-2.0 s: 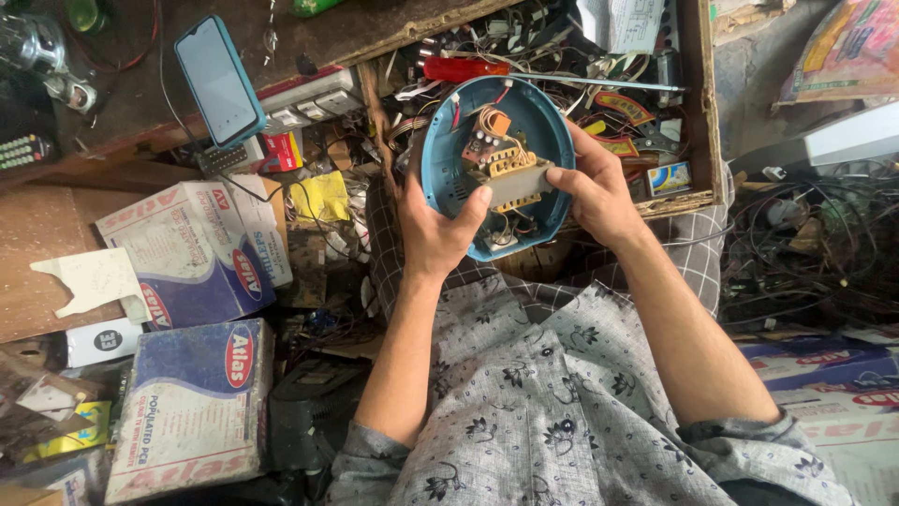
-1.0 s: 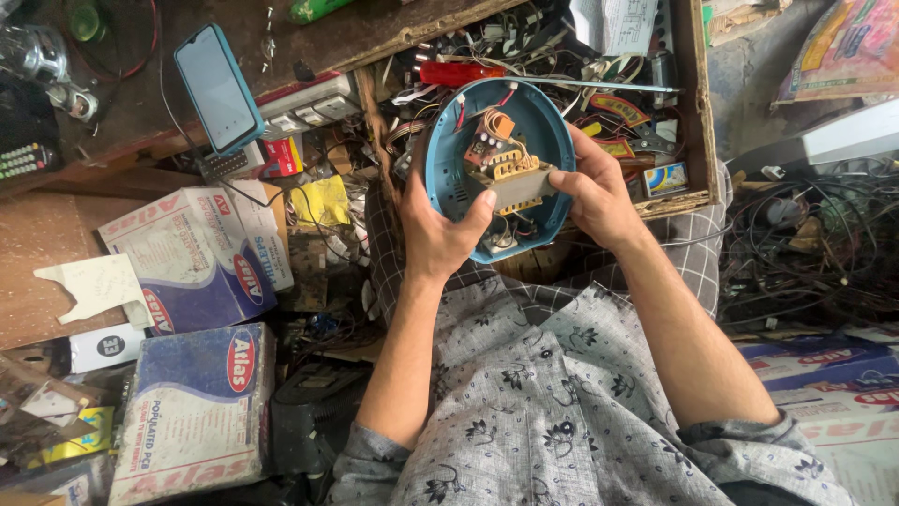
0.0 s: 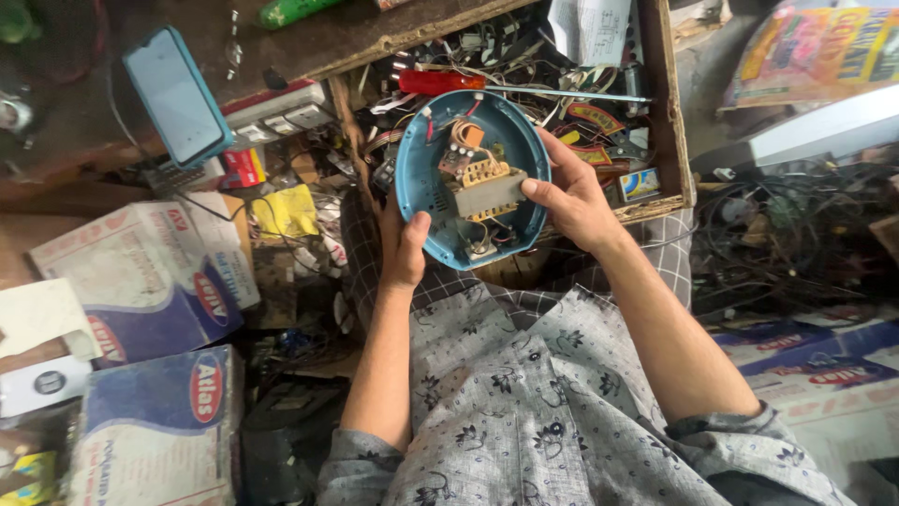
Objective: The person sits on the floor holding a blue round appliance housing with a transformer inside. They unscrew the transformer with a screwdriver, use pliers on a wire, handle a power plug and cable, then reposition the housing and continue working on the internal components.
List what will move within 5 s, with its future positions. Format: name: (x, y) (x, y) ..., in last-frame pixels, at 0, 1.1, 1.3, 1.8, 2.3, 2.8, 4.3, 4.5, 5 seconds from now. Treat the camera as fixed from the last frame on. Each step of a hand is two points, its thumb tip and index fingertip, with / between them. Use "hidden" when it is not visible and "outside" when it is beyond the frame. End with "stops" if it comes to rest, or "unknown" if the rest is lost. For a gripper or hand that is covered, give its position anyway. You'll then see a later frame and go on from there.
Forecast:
blue round appliance housing with transformer: (472, 180) (444, 179) (442, 178) (445, 171) (447, 166) stops
long screwdriver with red handle: (520, 90) (497, 83) (529, 95) (794, 175) (658, 199) (653, 191) (660, 159) (645, 154) (694, 159)
left hand: (408, 212)/(404, 163) (393, 219)/(386, 159) (392, 218)/(385, 159) (397, 213)/(386, 154) (400, 206)/(389, 147) stops
right hand: (509, 180)/(510, 124) (552, 91)/(556, 75) (592, 121)/(595, 111) (727, 180)/(734, 181) (548, 169)/(579, 163) (545, 169)/(569, 160) (549, 158)/(579, 146) (534, 157)/(557, 144) (581, 142)/(625, 141)

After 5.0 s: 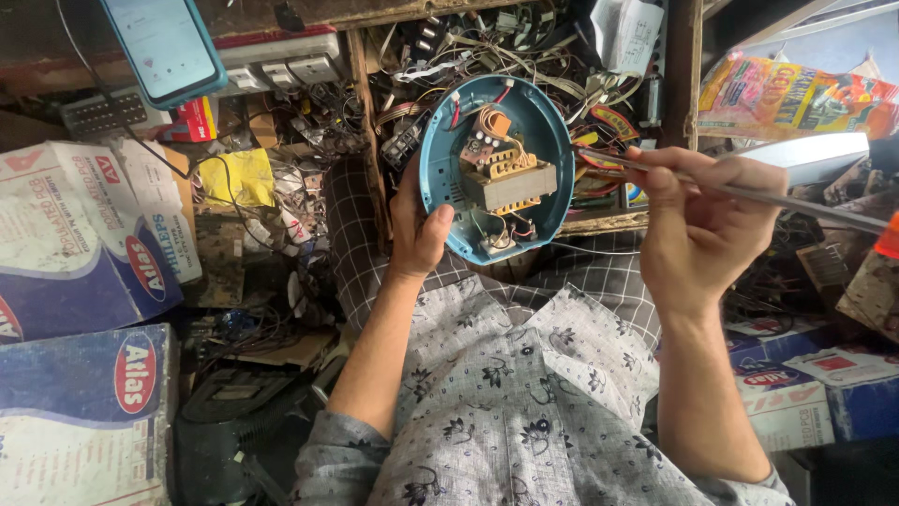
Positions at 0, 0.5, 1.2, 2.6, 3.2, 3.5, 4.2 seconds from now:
blue round appliance housing with transformer: (496, 169) (493, 168) (487, 163) (500, 172) (491, 168) (497, 168) (550, 136)
long screwdriver with red handle: (801, 205) (745, 290) (732, 300) (687, 295) (662, 253) (661, 253) (708, 152)
left hand: (445, 208)/(430, 141) (442, 207)/(427, 141) (435, 199)/(424, 139) (529, 88)/(482, 104) (512, 89)/(471, 107) (517, 69)/(490, 91) (546, 194)/(512, 191)
right hand: (660, 168)/(709, 175) (631, 227)/(675, 239) (617, 235)/(658, 245) (764, 311)/(756, 313) (717, 266)/(726, 267) (728, 264)/(735, 266) (753, 239)/(754, 234)

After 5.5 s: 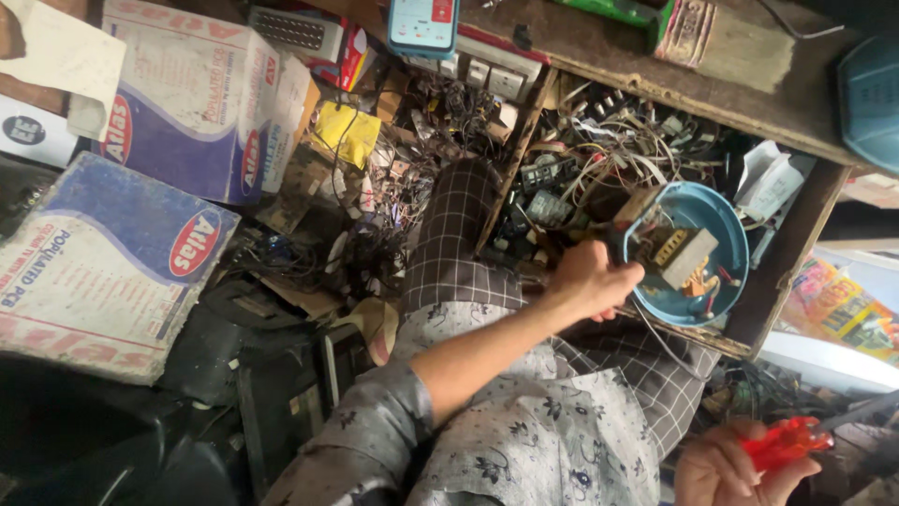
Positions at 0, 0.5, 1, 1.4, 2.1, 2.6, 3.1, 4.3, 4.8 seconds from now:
blue round appliance housing with transformer: (683, 254) (646, 254) (625, 231) (615, 250) stops
long screwdriver with red handle: (846, 419) (727, 446) (684, 417) (640, 423) (630, 422) (625, 416) (621, 405) (630, 414) (633, 412)
left hand: (631, 272)/(616, 294) (594, 269)/(582, 266) (582, 251)/(570, 232) (565, 225)/(564, 227) (582, 240)/(568, 239) stops
right hand: (815, 471)/(784, 435) outside (694, 488)/(720, 481) (662, 497)/(686, 485) (651, 493)/(673, 477) (642, 483)/(665, 465) (641, 469)/(658, 452) (655, 485)/(680, 474) (654, 483)/(682, 470)

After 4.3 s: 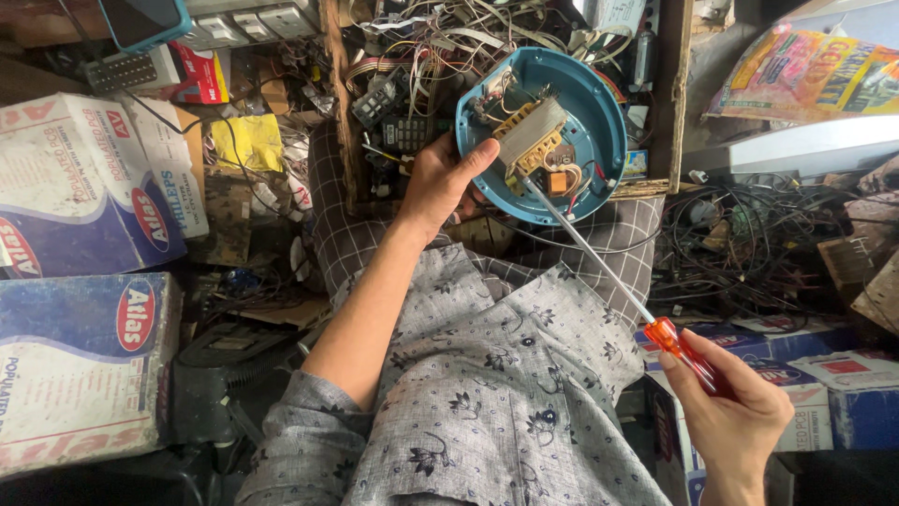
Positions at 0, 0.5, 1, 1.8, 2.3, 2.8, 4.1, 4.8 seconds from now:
blue round appliance housing with transformer: (541, 135) (543, 134) (543, 133) (538, 135) (519, 141) (522, 144) (560, 145) (533, 136)
long screwdriver with red handle: (627, 294) (628, 292) (627, 292) (611, 299) (579, 315) (582, 311) (681, 332) (608, 303)
left hand: (490, 146)/(490, 149) (491, 145)/(491, 149) (492, 144)/(492, 148) (486, 144)/(484, 148) (462, 148)/(464, 151) (467, 151)/(468, 158) (502, 141)/(499, 146) (474, 133)/(469, 138)
right hand: (672, 353)/(694, 332) (670, 352)/(695, 328) (670, 355)/(691, 331) (648, 362)/(667, 338) (608, 376)/(632, 353) (626, 340)/(586, 348) (730, 409)/(746, 406) (650, 369)/(665, 360)

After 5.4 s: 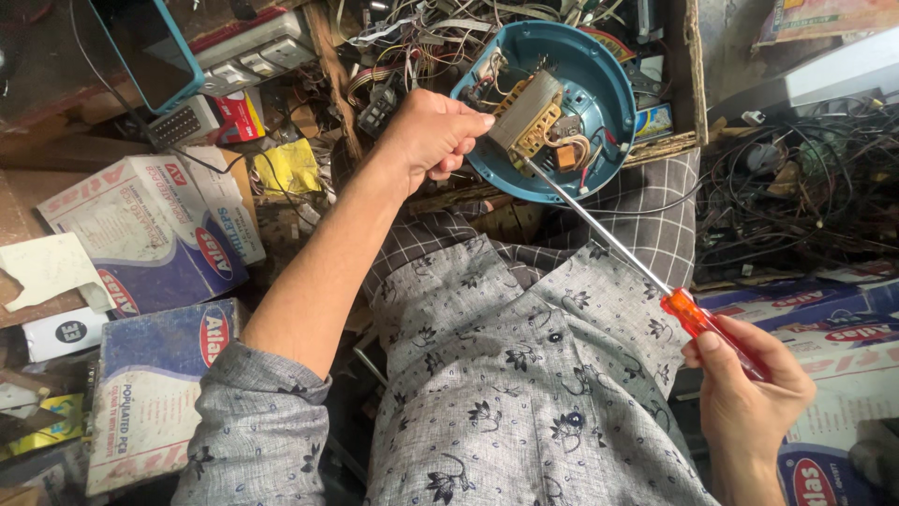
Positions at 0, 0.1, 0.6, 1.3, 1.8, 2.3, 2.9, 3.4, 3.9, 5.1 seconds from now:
blue round appliance housing with transformer: (544, 112) (545, 113) (545, 113) (553, 114) (559, 115) (554, 116) (546, 124) (533, 129) stops
long screwdriver with red handle: (648, 273) (648, 272) (653, 276) (658, 276) (667, 282) (658, 281) (763, 260) (679, 246) (670, 244) (671, 243)
left hand: (489, 122)/(483, 132) (489, 122)/(484, 132) (491, 123)/(485, 133) (498, 125)/(493, 135) (506, 126)/(499, 138) (499, 125)/(498, 140) (502, 62)/(502, 55) (516, 91)/(524, 84) (522, 87)/(524, 84) (522, 85)/(524, 82)
right hand: (711, 335)/(720, 323) (717, 336)/(719, 323) (713, 337)/(721, 322) (705, 329)/(716, 302) (710, 331)/(716, 308) (693, 335)/(709, 301) (782, 346)/(814, 332) (715, 305)/(745, 284) stops

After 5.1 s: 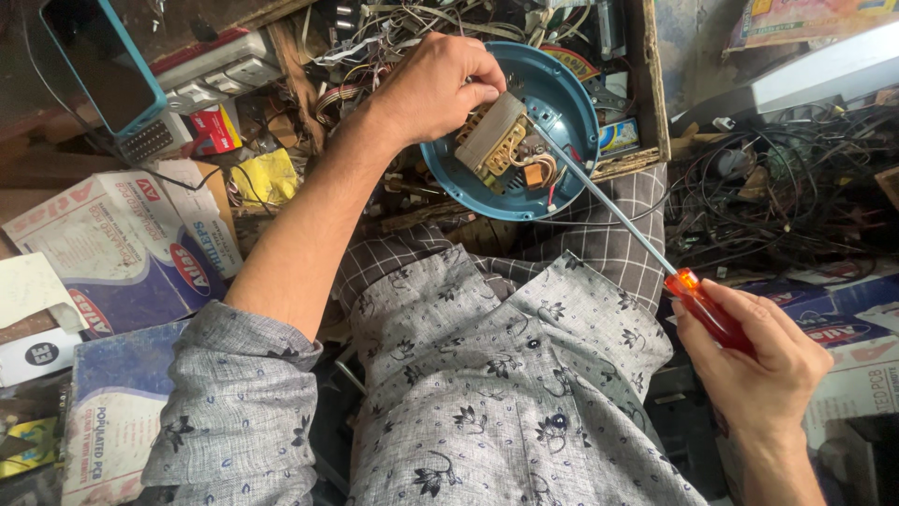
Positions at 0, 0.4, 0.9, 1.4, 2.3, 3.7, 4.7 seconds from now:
long screwdriver with red handle: (648, 245) (614, 263) (606, 270) (607, 272) (602, 274) (652, 249) (656, 248)
right hand: (686, 306)/(713, 287) (639, 335)/(665, 310) (623, 345)/(651, 318) (623, 346)/(650, 322) (624, 348)/(653, 325) (688, 310)/(712, 291) (695, 305)/(721, 285)

